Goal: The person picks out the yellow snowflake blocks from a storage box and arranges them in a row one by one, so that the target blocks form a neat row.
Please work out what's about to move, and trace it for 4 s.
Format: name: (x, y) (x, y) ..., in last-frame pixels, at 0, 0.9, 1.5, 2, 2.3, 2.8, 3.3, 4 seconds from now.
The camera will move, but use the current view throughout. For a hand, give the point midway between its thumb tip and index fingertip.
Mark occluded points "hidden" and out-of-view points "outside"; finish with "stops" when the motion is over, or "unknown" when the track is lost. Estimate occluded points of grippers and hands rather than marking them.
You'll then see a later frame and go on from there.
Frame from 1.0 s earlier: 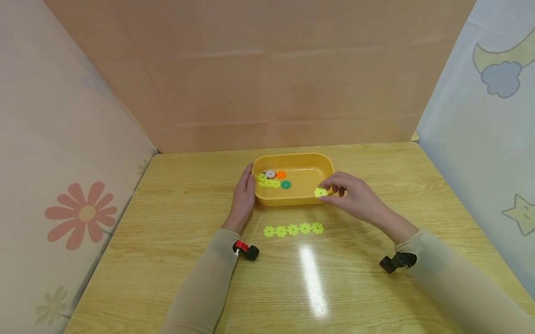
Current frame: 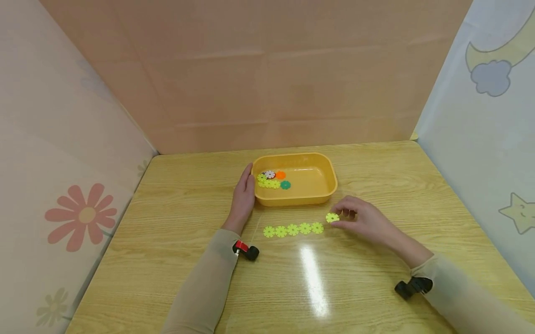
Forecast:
right hand: (337, 222) (334, 229) (333, 229) (334, 227) (332, 214) (310, 194) (289, 179) (278, 179)

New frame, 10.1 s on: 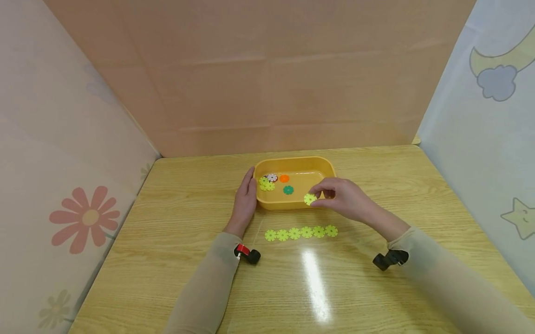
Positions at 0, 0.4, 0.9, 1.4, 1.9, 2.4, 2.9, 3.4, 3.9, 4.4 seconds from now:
yellow snowflake block: (310, 199) (319, 203) (329, 209) (336, 214) (340, 219) (343, 225) (345, 228) stops
right hand: (316, 203) (326, 208) (337, 214) (344, 219) (347, 225) (350, 229) (350, 232) (350, 232) (349, 224) (329, 209)

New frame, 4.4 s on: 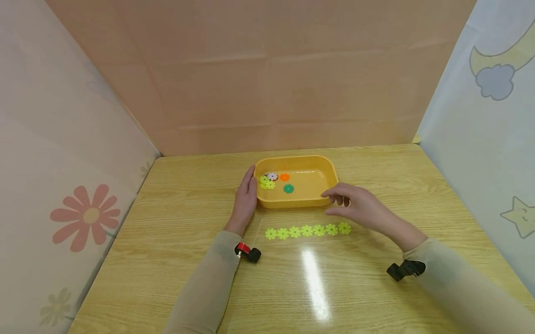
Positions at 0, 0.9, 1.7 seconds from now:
right hand: (330, 208) (295, 185) (277, 180)

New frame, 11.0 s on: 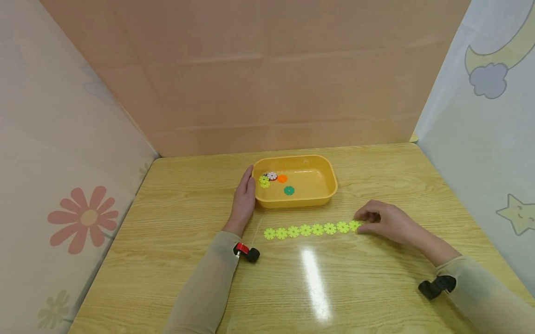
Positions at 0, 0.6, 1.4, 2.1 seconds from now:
right hand: (362, 226) (346, 202) (302, 185) (281, 177)

